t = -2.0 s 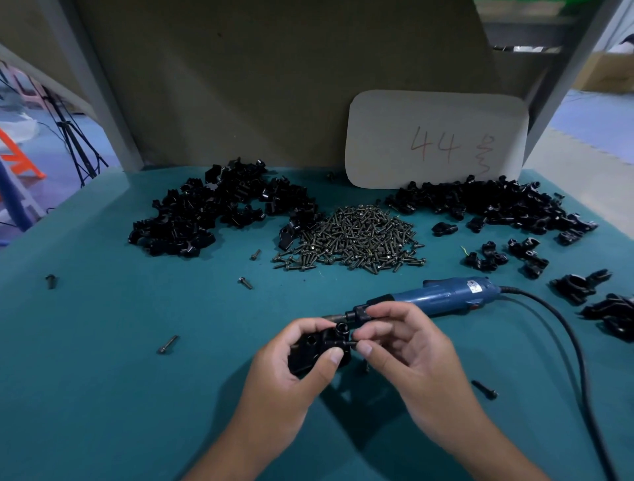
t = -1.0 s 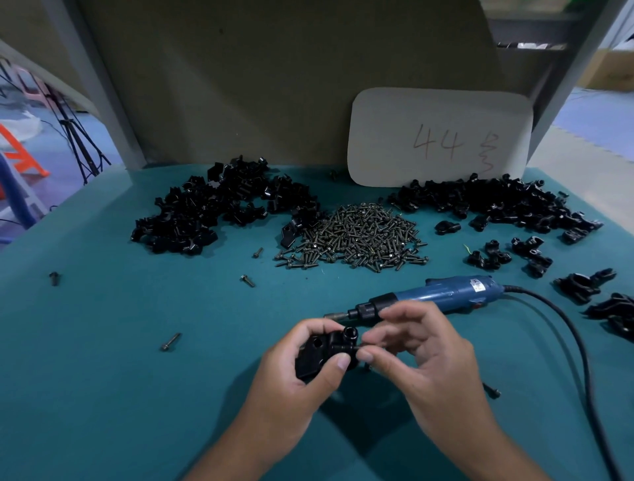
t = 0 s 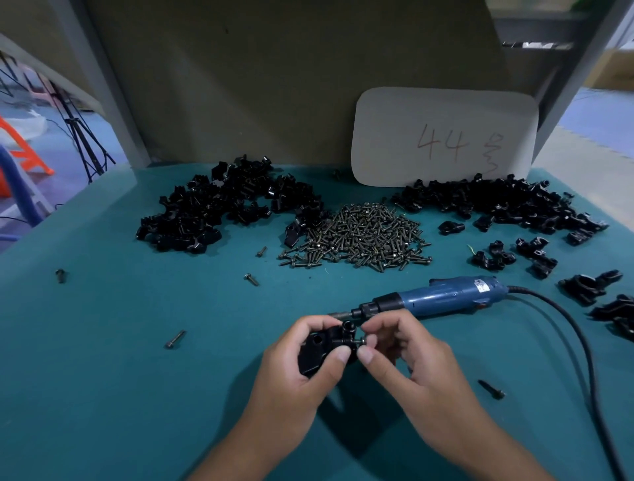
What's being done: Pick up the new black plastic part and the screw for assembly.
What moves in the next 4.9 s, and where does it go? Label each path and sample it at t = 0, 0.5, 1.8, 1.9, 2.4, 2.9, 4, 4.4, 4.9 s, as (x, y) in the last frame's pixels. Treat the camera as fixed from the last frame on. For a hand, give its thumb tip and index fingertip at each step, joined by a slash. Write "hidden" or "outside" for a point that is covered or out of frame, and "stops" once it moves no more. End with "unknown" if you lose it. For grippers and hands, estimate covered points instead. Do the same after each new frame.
black plastic clamp: (328, 347) (337, 353) (317, 327) (313, 323) (317, 326) (320, 330) (329, 345) (333, 351) (336, 354)
dark metal screw: (359, 341) (366, 348) (333, 318) (330, 314) (336, 314) (337, 316) (346, 327) (353, 337) (354, 337)
dark metal screw: hidden hidden hidden (376, 261) (377, 245) (366, 326) (364, 344) (368, 354) (370, 359)
left hand: (347, 351)/(344, 327) (356, 361)/(352, 335) (327, 327)/(327, 313) (332, 335)/(327, 311) (338, 347)/(332, 316) (342, 355)/(333, 317) (356, 367)/(346, 327) (359, 373)/(351, 331) (361, 380)/(353, 335)
right hand: (363, 349)/(362, 335) (372, 340)/(381, 371) (373, 252)/(382, 249) (371, 263)/(377, 255) (375, 243)/(377, 242) (374, 338)/(375, 321) (364, 342)/(374, 357) (367, 360)/(387, 388) (371, 367)/(390, 378)

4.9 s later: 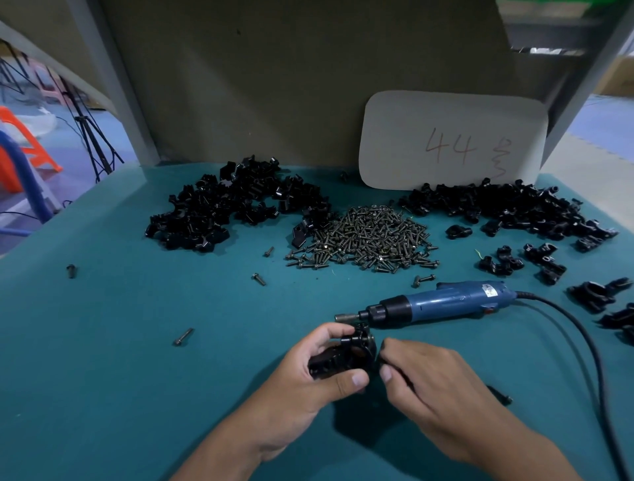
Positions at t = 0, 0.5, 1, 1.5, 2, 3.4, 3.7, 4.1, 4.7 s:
dark metal screw: (378, 361) (377, 355) (378, 350) (379, 356) (376, 355) (371, 353) (373, 353) (379, 348) (373, 353)
left hand: (370, 382)/(361, 337) (367, 378)/(359, 335) (370, 377)/(359, 338) (368, 379)/(362, 341) (366, 376)/(358, 336) (363, 368)/(355, 334) (363, 371)/(356, 334) stops
right hand: (379, 370)/(398, 380) (376, 353)/(391, 383) (380, 342)/(398, 371) (376, 362)/(396, 380) (372, 354)/(387, 376) (375, 358)/(377, 352) (372, 353)/(384, 362) (382, 344)/(387, 368) (375, 355)/(377, 353)

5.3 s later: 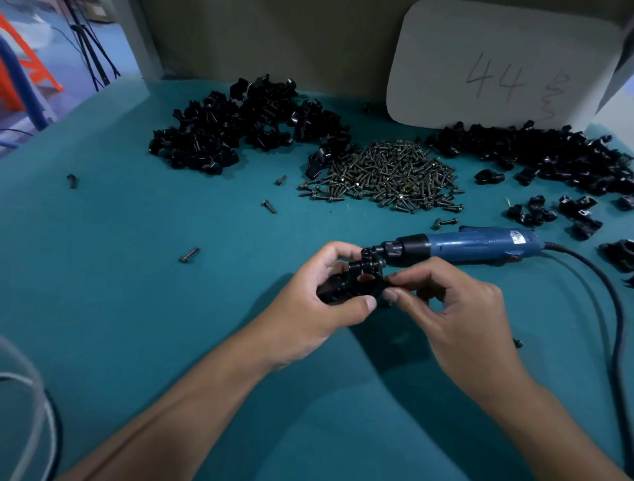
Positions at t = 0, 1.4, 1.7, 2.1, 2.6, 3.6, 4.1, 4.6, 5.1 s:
black plastic clamp: (354, 282) (357, 276) (360, 277) (359, 278) (362, 280) (363, 278) (364, 280) (368, 287) (364, 283)
dark metal screw: (386, 285) (386, 292) (386, 290) (385, 288) (384, 287) (387, 286) (385, 296) (392, 292) (392, 297)
left hand: (371, 302)/(367, 265) (373, 298)/(388, 266) (380, 293)/(388, 279) (377, 294)/(384, 280) (377, 291)/(389, 279) (374, 289)/(382, 276) (379, 301)/(387, 285) (381, 306)/(397, 288) (374, 298)/(387, 283)
right hand: (388, 291)/(391, 286) (391, 291)/(390, 282) (391, 289)/(388, 281) (391, 289)/(386, 277) (389, 285)/(385, 277) (402, 278)/(398, 273) (395, 284)/(400, 291) (402, 276)/(416, 312) (396, 292)/(407, 308)

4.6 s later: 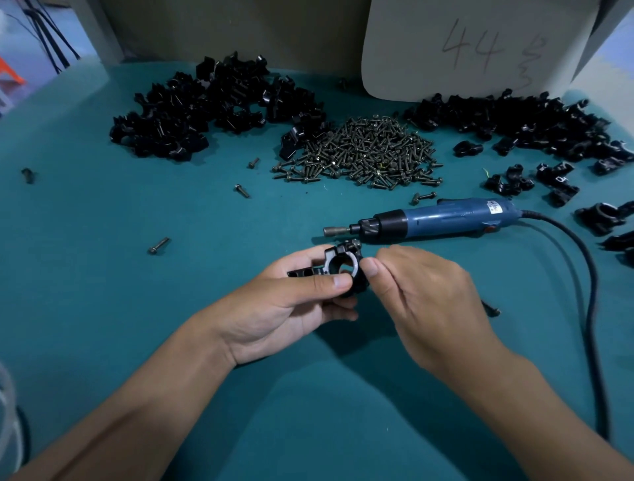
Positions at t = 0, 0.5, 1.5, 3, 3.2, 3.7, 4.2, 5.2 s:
black plastic clamp: (339, 266) (336, 262) (340, 265) (344, 270) (350, 273) (339, 259) (353, 258) (335, 255)
dark metal screw: (354, 245) (349, 241) (350, 244) (358, 302) (367, 303) (355, 259) (349, 249) (339, 230)
dark metal screw: (365, 269) (364, 274) (368, 275) (378, 262) (377, 258) (371, 250) (373, 258) (370, 251)
left hand: (353, 284)/(369, 264) (346, 276)/(360, 260) (348, 276)/(361, 270) (347, 263)/(332, 236) (342, 269)/(334, 242) (364, 275)/(337, 249) (349, 263)/(362, 256) (329, 246)/(348, 242)
right hand: (372, 252)/(390, 288) (368, 268)/(380, 284) (365, 275)/(387, 289) (386, 256)/(375, 264) (389, 250)/(373, 269) (379, 246)/(373, 248) (390, 243)/(370, 239) (386, 240)/(374, 232)

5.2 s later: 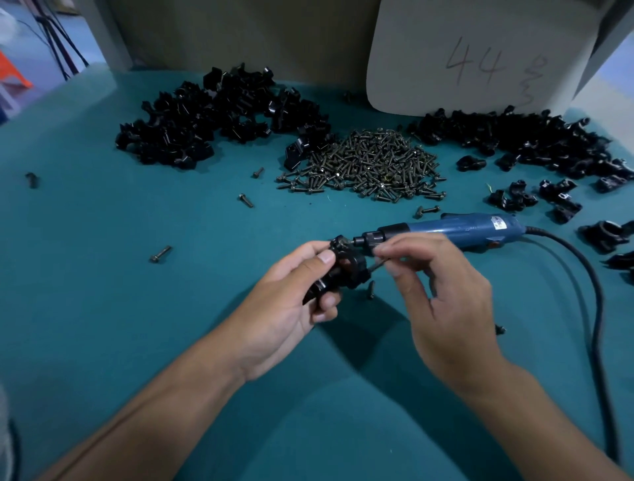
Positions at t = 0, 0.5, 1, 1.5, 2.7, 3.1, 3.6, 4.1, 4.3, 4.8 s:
black plastic clamp: (340, 269) (346, 281) (348, 276) (349, 277) (343, 268) (344, 270) (328, 249) (334, 255) stops
dark metal screw: (345, 243) (362, 274) (367, 266) (362, 267) (376, 256) (373, 257) (353, 232) (361, 238) (364, 241) (360, 243)
dark metal screw: (375, 266) (392, 272) (391, 281) (391, 291) hidden (402, 284) (389, 274) (375, 264) (376, 264) (371, 267)
left hand: (334, 260)/(353, 256) (356, 281)/(364, 266) (349, 277)/(359, 261) (342, 274)/(361, 268) (370, 290)/(355, 236) (374, 295)/(352, 247) (352, 275)/(341, 242) (365, 294)/(352, 248) (356, 289)/(342, 237) (352, 281)/(349, 236)
right hand: (393, 255)/(380, 247) (374, 268)/(370, 275) (390, 255)/(377, 270) (353, 284)/(390, 277) (373, 277)/(406, 272) (365, 273)/(397, 281) (408, 244)/(390, 217) (379, 268)/(383, 253) (376, 271)/(382, 256) (374, 273)/(379, 259)

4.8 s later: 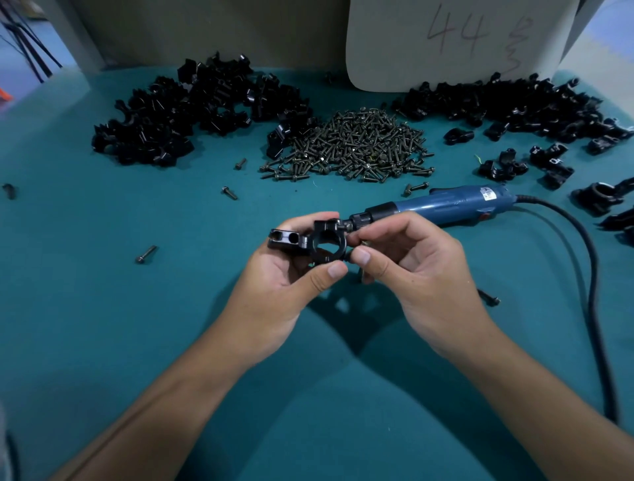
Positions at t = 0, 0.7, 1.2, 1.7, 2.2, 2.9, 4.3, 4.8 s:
black plastic clamp: (315, 241) (316, 246) (314, 240) (326, 239) (327, 244) (315, 239) (322, 244) (320, 245)
dark metal screw: (355, 248) (346, 266) (347, 261) (358, 250) (359, 250) (352, 255) stops
left hand: (338, 265)/(332, 219) (332, 251)/(346, 264) (334, 254)/(352, 244) (344, 268)/(342, 222) (345, 277)/(342, 221) (339, 267)/(328, 214) (342, 270)/(333, 208) (348, 271)/(333, 215)
right hand: (358, 254)/(362, 239) (340, 270)/(348, 259) (345, 261)/(355, 256) (359, 246)/(367, 267) (358, 248)/(368, 270) (350, 259)/(352, 252) (348, 256)/(361, 267) (357, 253)/(360, 265)

